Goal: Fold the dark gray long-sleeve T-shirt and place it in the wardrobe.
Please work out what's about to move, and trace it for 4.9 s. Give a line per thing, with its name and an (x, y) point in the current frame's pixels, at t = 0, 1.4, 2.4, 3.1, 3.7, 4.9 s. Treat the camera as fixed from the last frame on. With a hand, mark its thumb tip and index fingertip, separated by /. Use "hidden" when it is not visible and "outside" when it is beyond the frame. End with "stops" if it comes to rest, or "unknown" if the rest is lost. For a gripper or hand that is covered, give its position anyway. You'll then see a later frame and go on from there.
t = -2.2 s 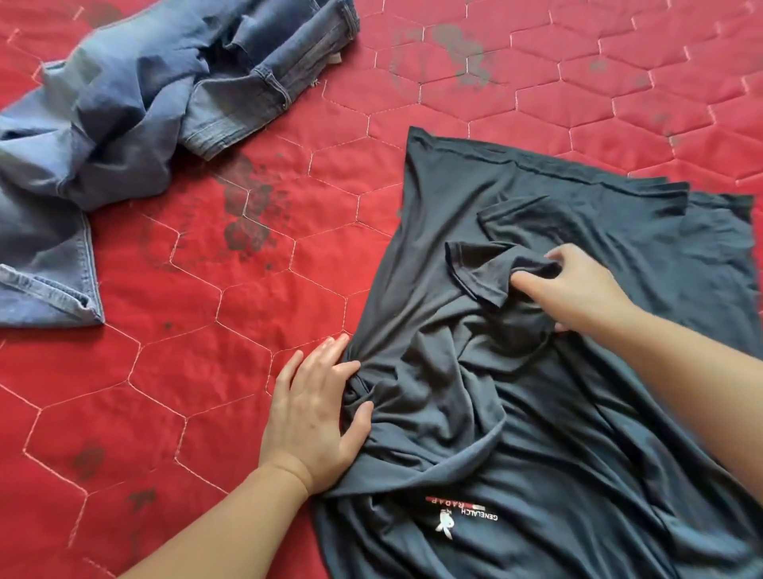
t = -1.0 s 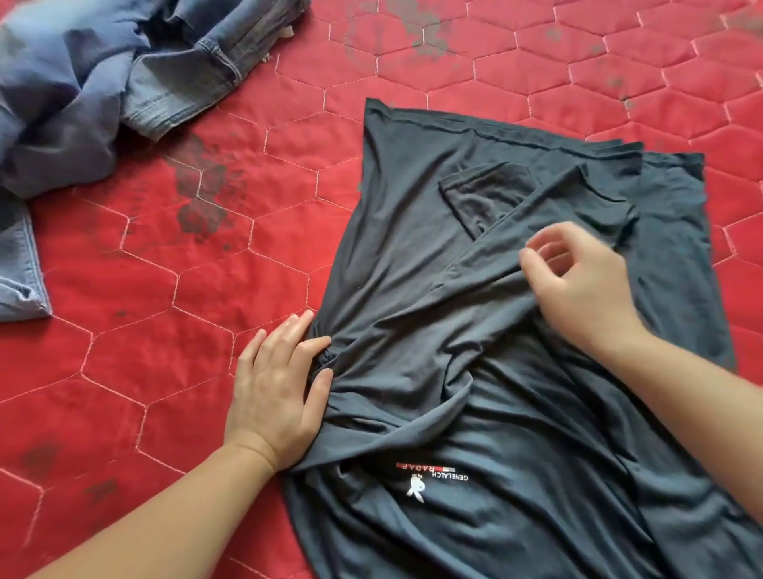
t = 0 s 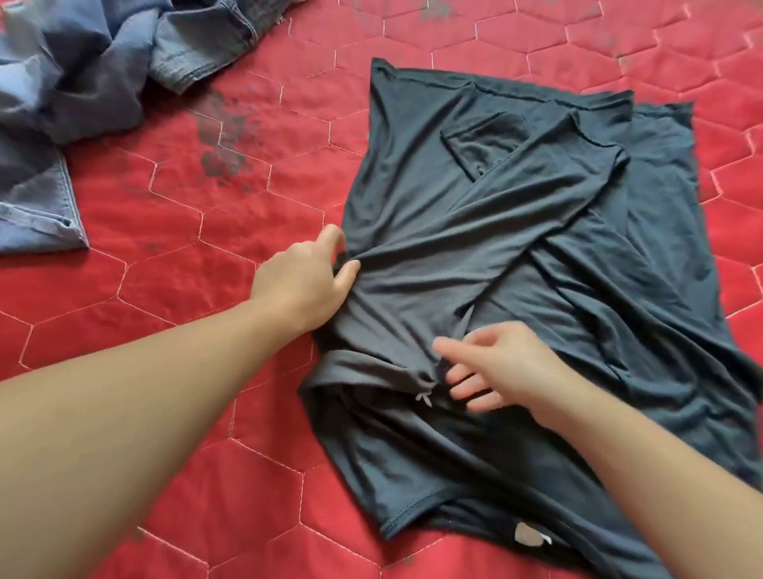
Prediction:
dark gray long-sleeve T-shirt: (519, 298) (472, 231) (508, 253) (531, 258) (522, 240) (541, 262)
left hand: (353, 256)/(336, 246) (371, 232)/(358, 190) (366, 236)/(358, 199) (556, 231)/(532, 183) (536, 246)/(518, 207) (547, 231)/(528, 189)
right hand: (436, 345)/(446, 366) (353, 83)/(362, 97) (566, 124)/(564, 127) (645, 157)/(664, 178) (673, 121)/(679, 130) (572, 155)/(573, 123)

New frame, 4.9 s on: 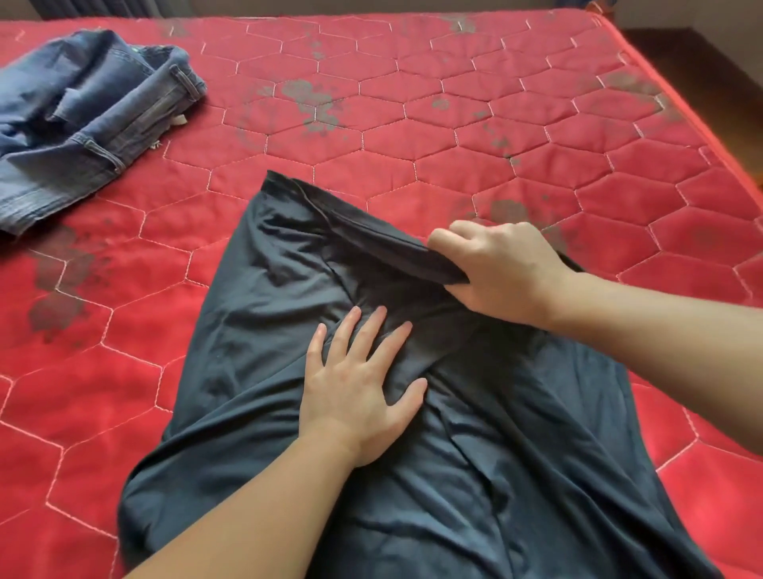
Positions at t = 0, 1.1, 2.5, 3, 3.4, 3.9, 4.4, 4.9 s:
dark gray long-sleeve T-shirt: (423, 412) outside outside outside outside outside outside outside
left hand: (423, 376)/(407, 315) (342, 481)/(337, 484) outside/(290, 529) outside outside outside outside outside
right hand: (447, 279)/(442, 245) outside/(558, 469) (640, 551)/(679, 526) (257, 462)/(279, 434) outside outside outside outside

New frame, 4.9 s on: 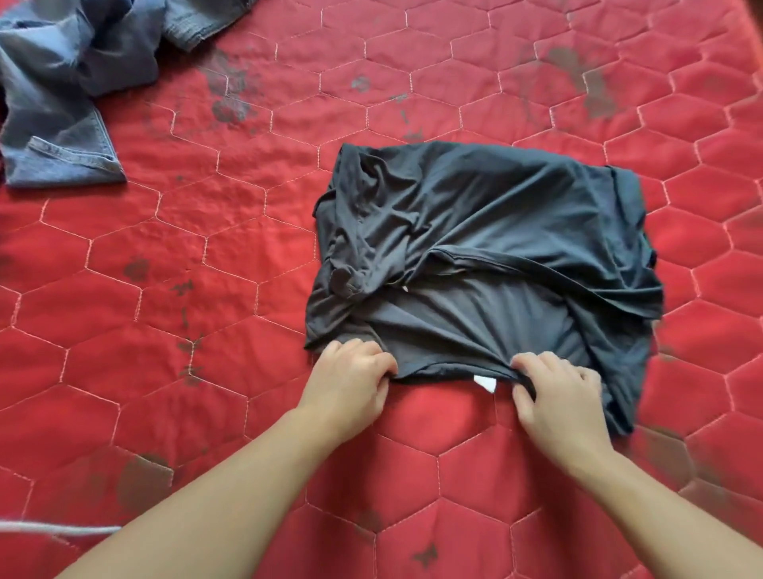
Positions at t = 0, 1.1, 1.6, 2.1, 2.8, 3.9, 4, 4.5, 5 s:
dark gray long-sleeve T-shirt: (486, 277) (503, 285) (498, 237) (490, 228) (482, 227) (504, 212) (526, 207) (584, 212) (585, 232)
left hand: (385, 382)/(389, 383) (399, 379)/(389, 383) (387, 203)/(389, 193) (375, 163)/(377, 166) (451, 219)/(438, 182) (395, 227)/(392, 183) (432, 224)/(437, 176) (551, 214)/(559, 177) (562, 228)/(551, 174)
right hand: (518, 389)/(514, 370) (630, 387)/(620, 397) (611, 231)/(606, 242) (612, 188)/(603, 192) (499, 225)/(502, 191) (384, 193)/(387, 194) (411, 175)/(397, 191) (621, 213)/(605, 207) (651, 239)/(645, 243)

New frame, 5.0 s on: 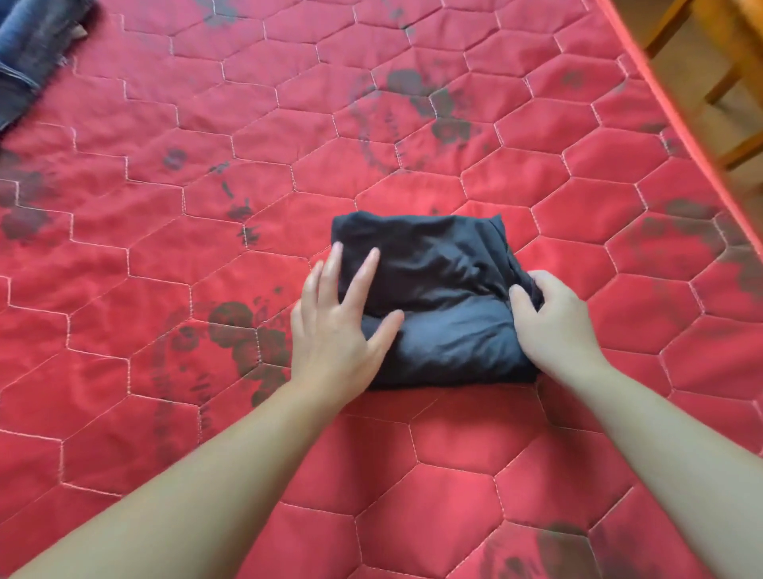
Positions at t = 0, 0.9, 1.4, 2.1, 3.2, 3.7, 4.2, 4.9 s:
dark gray long-sleeve T-shirt: (435, 301) (419, 296) (433, 313) (493, 303) (522, 359) (422, 455) (366, 515) hidden
left hand: (399, 308)/(374, 246) (385, 310)/(351, 280) (396, 326)/(365, 258) (551, 383)/(554, 341) (491, 391)/(463, 340) (339, 451)/(336, 373) (309, 480)/(323, 483) unknown
right hand: (515, 290)/(511, 295) (442, 302)/(461, 246) (389, 246)/(395, 225) (491, 252)/(507, 196) (536, 336)/(503, 298) (488, 445)/(495, 422) (403, 550)/(406, 460) unknown

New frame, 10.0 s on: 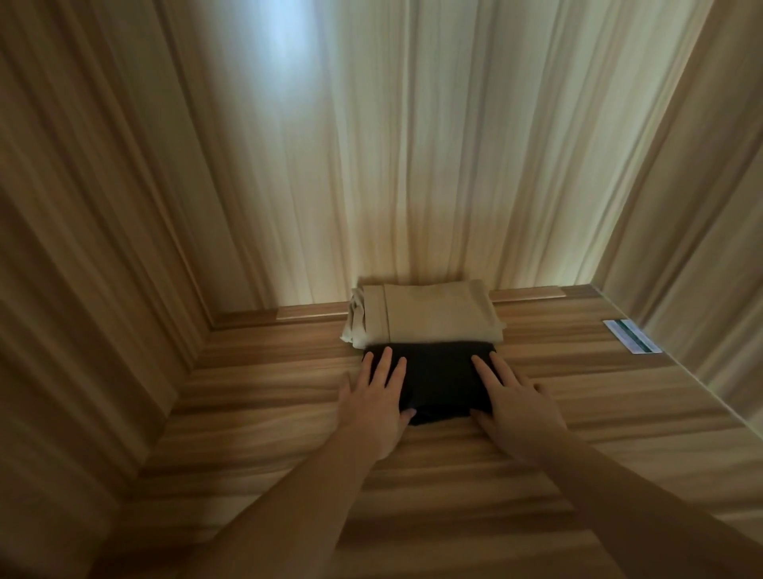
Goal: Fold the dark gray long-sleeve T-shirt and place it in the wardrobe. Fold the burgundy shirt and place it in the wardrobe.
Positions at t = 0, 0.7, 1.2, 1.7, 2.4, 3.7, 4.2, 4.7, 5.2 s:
dark gray long-sleeve T-shirt: (435, 380) (447, 364) (447, 364) (447, 364) hidden hidden hidden hidden hidden
left hand: (416, 402)/(403, 351) (480, 417)/(467, 383) outside unknown
right hand: (469, 402)/(475, 350) (688, 471)/(681, 452) outside unknown

